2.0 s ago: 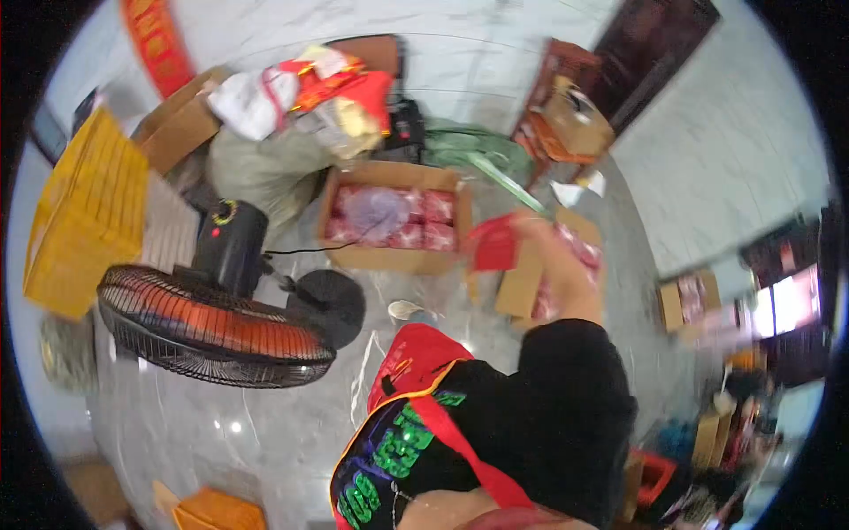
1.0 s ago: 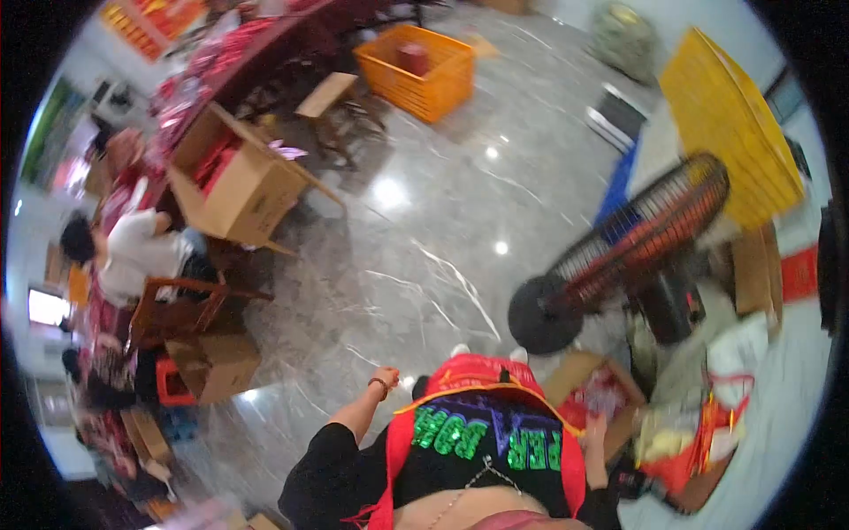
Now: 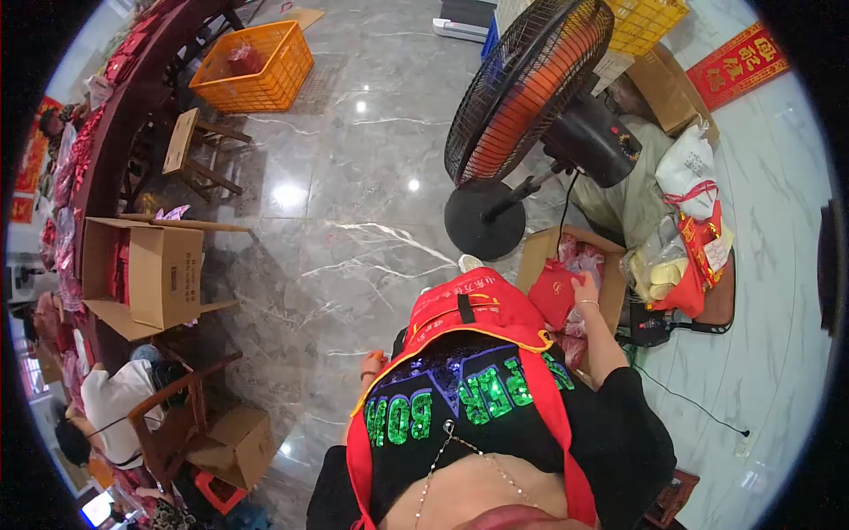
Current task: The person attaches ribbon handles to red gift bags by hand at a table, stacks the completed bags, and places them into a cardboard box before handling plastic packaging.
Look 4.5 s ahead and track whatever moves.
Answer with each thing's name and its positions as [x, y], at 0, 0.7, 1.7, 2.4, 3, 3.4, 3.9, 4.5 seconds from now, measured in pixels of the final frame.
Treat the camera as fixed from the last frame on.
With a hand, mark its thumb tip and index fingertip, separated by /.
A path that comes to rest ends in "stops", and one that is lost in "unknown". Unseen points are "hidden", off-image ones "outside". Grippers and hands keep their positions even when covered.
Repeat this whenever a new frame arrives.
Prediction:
red gift bag with ribbon handles: [553, 293] [549, 291] hidden hidden hidden hidden [389, 178] [214, 137]
left hand: [381, 348]/[383, 349] [376, 334]/[378, 335] [401, 280]/[402, 283] [396, 306]/[397, 308] [385, 308]/[388, 311] [379, 319]/[381, 319] [258, 202]/[261, 205] [176, 227]/[179, 227]
right hand: [573, 279]/[580, 274] [568, 280]/[576, 277] [576, 285]/[585, 280] [567, 272]/[576, 267] [568, 292]/[576, 287] [529, 260]/[535, 255] [395, 174]/[402, 172] [219, 115]/[225, 112]

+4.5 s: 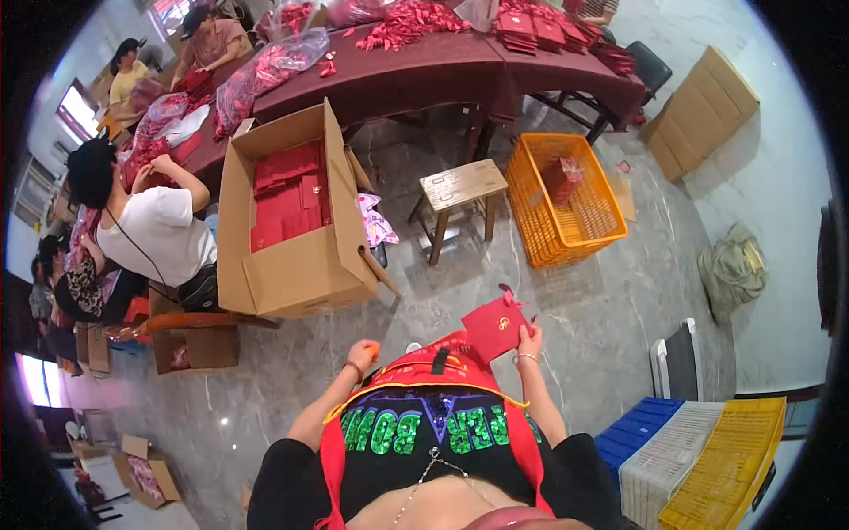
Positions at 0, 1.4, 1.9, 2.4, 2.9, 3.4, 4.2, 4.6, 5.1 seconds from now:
red gift bag with ribbon handles: [496, 327] [414, 87] [408, 52] [416, 37] [398, 32] [410, 50] stops
left hand: [379, 345]/[380, 346] [369, 98]/[382, 100] [382, 39]/[389, 42] [375, 19]/[377, 19] [368, 2]/[369, 2] [405, 43]/[403, 44] stops
right hand: [523, 327]/[527, 326] [430, 68]/[430, 69] [415, 42]/[415, 44] [421, 43]/[421, 45] [413, 45]/[414, 50] [413, 46]/[413, 49] stops

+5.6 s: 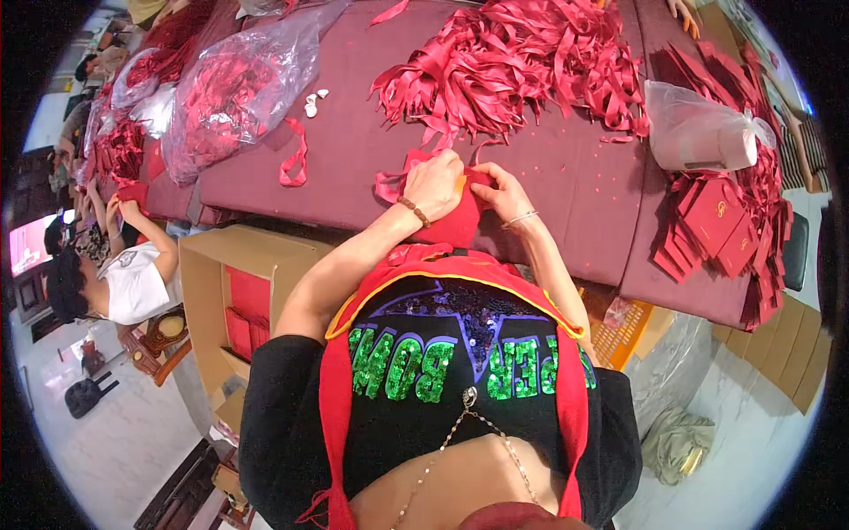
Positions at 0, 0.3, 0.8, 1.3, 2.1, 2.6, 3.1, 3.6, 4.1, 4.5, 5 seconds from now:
red gift bag with ribbon handles: [455, 216] [457, 215] [459, 219] [431, 216] [401, 207] [399, 207] [387, 211] [462, 159] [594, 209] [715, 251] [713, 203]
left hand: [461, 180]/[456, 175] [465, 181]/[459, 177] [461, 188]/[459, 180] [452, 184]/[443, 176] [427, 134]/[427, 139] [428, 146]/[432, 146] [417, 110]/[413, 116] [425, 160]/[438, 130] [539, 240]/[552, 222] [576, 253]/[583, 247] [664, 213]/[657, 199]
right hand: [473, 188]/[471, 175] [475, 186]/[479, 180] [472, 186]/[479, 179] [461, 192]/[461, 179] [431, 196]/[436, 186] [430, 197]/[435, 184] [419, 207]/[428, 166] [487, 170]/[522, 149] [618, 232]/[624, 221] [733, 272]/[740, 267] [728, 220]/[735, 225]

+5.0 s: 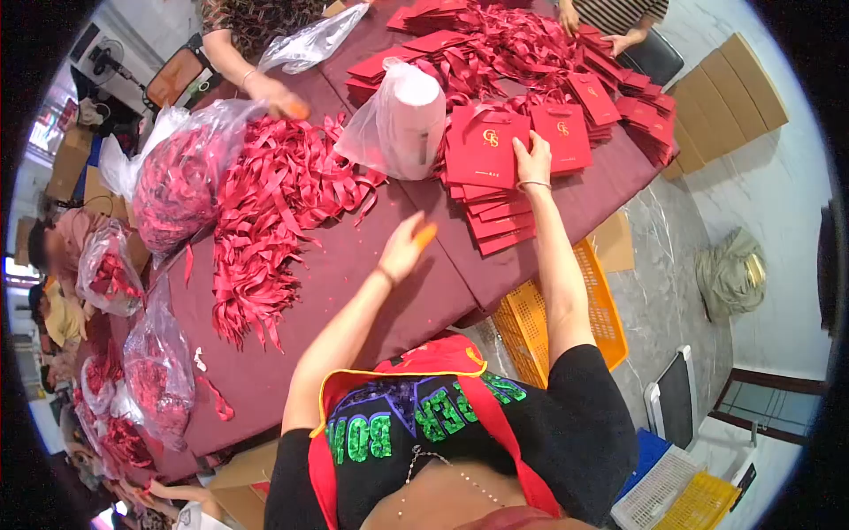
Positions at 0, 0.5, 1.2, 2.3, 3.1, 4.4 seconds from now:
clear plastic bag of white cups: [401, 122] [401, 122] [395, 108] [335, 186] [263, 482] outside
left hand: [431, 229]/[425, 218] [464, 166]/[451, 166] [438, 120]/[366, 75] [375, 163]/[353, 152] outside/[241, 523] outside
right hand: [513, 141]/[529, 132] [498, 159]/[530, 149] [499, 160]/[528, 145] unknown

